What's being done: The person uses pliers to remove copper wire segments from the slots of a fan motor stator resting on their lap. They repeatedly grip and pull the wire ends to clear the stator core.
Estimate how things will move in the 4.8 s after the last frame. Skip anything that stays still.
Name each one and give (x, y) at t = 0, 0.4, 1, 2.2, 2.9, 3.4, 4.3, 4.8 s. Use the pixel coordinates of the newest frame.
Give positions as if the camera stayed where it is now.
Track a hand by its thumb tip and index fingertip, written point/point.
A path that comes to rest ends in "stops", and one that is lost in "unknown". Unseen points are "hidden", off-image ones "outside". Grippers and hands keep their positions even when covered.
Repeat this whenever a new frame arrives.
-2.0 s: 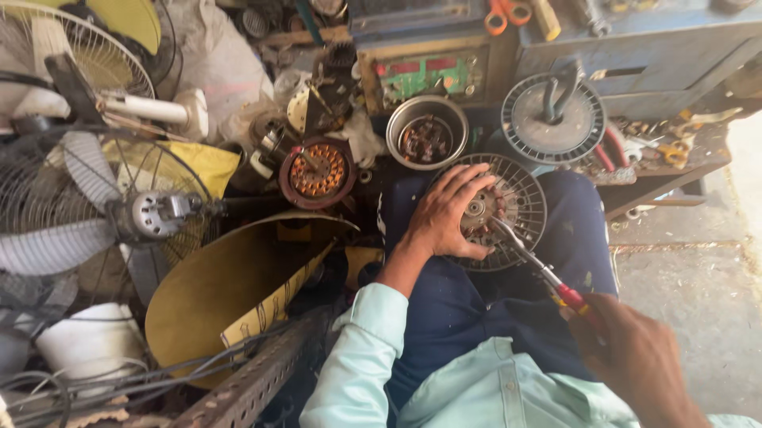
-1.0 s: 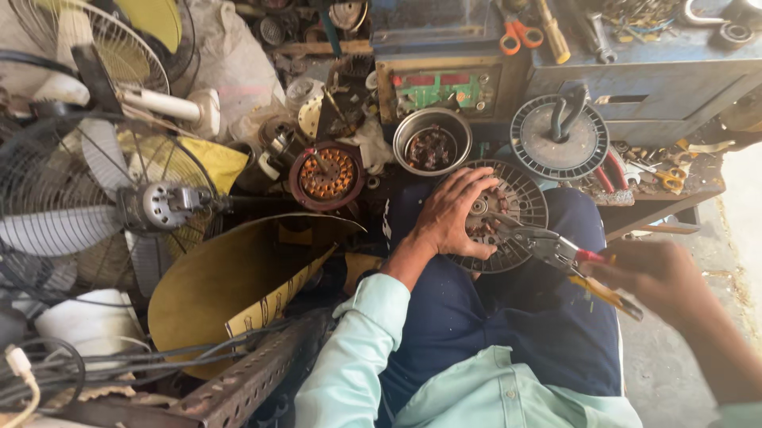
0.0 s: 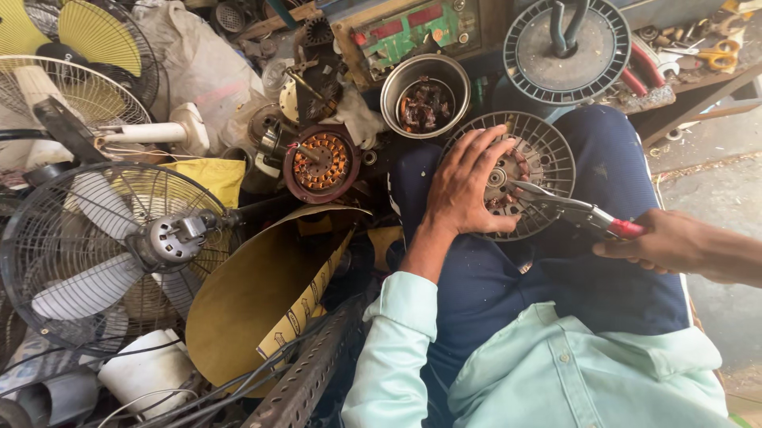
pliers with red and yellow handles: (600, 219) (605, 213) (601, 232) (601, 213) (601, 208) (602, 247) (596, 222) (580, 204)
fan motor stator with cut copper windings: (498, 180) (499, 175) (500, 174) (505, 176) (507, 172) (503, 176) (514, 174) (488, 183)
right hand: (599, 252)/(643, 262) (603, 249)/(637, 246) (609, 266)/(636, 260) (598, 248)/(642, 256) (605, 246)/(631, 240) (627, 285)/(639, 271) (607, 261)/(632, 253) (613, 224)/(637, 208)

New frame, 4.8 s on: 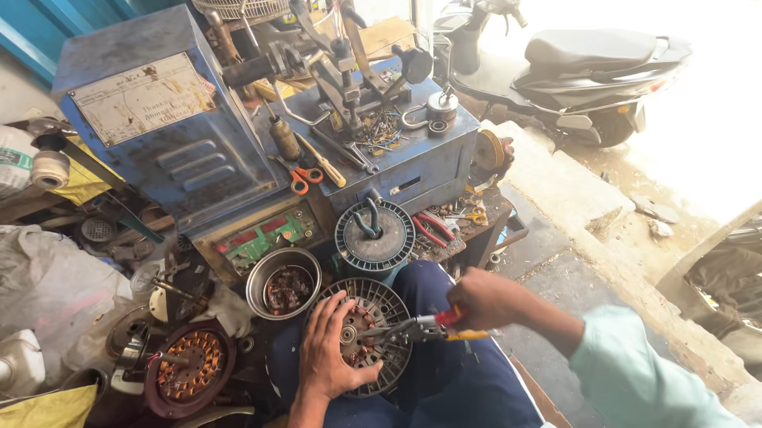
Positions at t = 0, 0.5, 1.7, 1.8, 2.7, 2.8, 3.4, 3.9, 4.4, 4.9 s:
pliers with red and yellow handles: (426, 327) (423, 326) (441, 345) (442, 342) (469, 330) (470, 329) (461, 344) (442, 340) (438, 364) (437, 371)
right hand: (452, 334)/(462, 316) (452, 346)/(461, 326) (451, 373)/(483, 369) (453, 371)/(480, 364) (493, 328)/(496, 322) (495, 327)/(501, 323) (499, 352)/(491, 337) (474, 346)/(475, 335) (460, 390)/(465, 357) (464, 406)/(459, 375)

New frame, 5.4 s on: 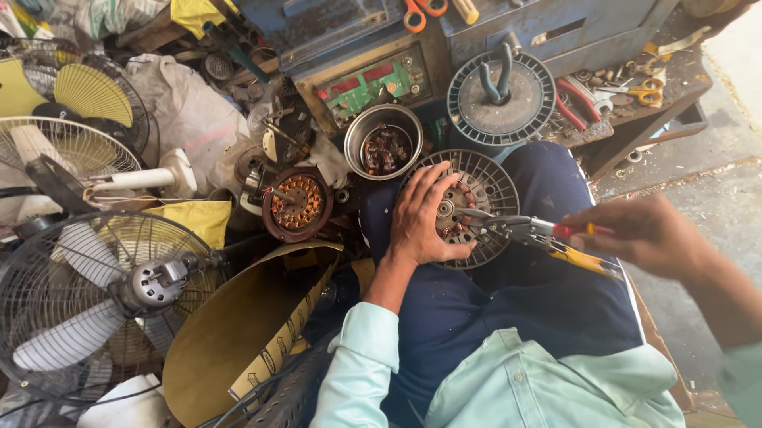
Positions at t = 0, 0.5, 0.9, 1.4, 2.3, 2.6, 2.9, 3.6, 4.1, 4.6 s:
pliers with red and yellow handles: (538, 232) (526, 249) (531, 238) (531, 252) (534, 275) (534, 275) (518, 273) (522, 270) (531, 271) (511, 268)
fan motor stator with cut copper windings: (448, 209) (447, 204) (446, 208) (446, 212) (456, 223) (456, 216) (456, 207) (457, 210) (447, 203) (441, 198)
left hand: (469, 241)/(454, 174) (470, 235)/(452, 171) (470, 241)/(452, 175) (464, 244)/(452, 180) (473, 256)/(462, 189) (479, 250)/(468, 229) (471, 243)/(463, 235) (479, 245)/(462, 201) (476, 235)/(452, 173) (468, 232)/(446, 168)
right hand: (576, 245)/(565, 229) (554, 281)/(553, 260) (568, 254)/(563, 241) (545, 272)/(552, 285) (551, 311)/(571, 309) (551, 312)/(575, 314) (533, 313)/(550, 319) (532, 303)/(552, 292) (555, 323)/(565, 301) (537, 294)/(525, 299)

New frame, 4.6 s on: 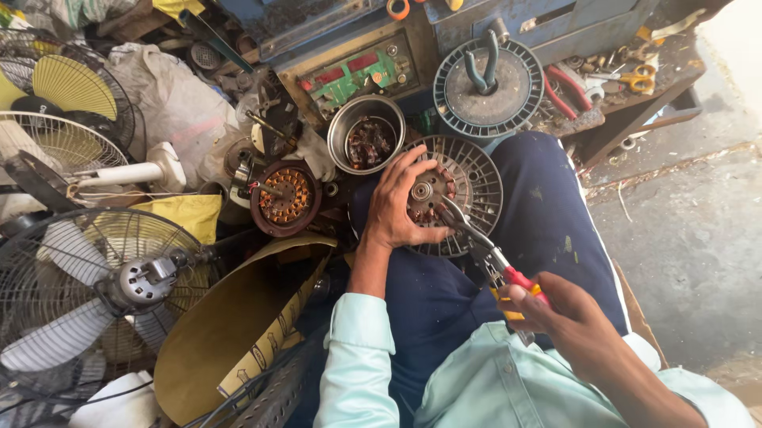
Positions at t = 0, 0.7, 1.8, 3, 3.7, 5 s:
pliers with red and yellow handles: (495, 264) (497, 251) (504, 253) (513, 248) (510, 265) (494, 266)
left hand: (452, 227)/(431, 162) (456, 229)/(429, 163) (449, 227)/(432, 165) (455, 203)/(433, 157) (455, 159)/(442, 151) (452, 150)/(444, 148)
right hand: (519, 291)/(508, 295) (513, 284)/(528, 267) (506, 289)/(523, 300) (525, 277)/(546, 262) (525, 292)/(540, 295) (504, 297)/(512, 294)

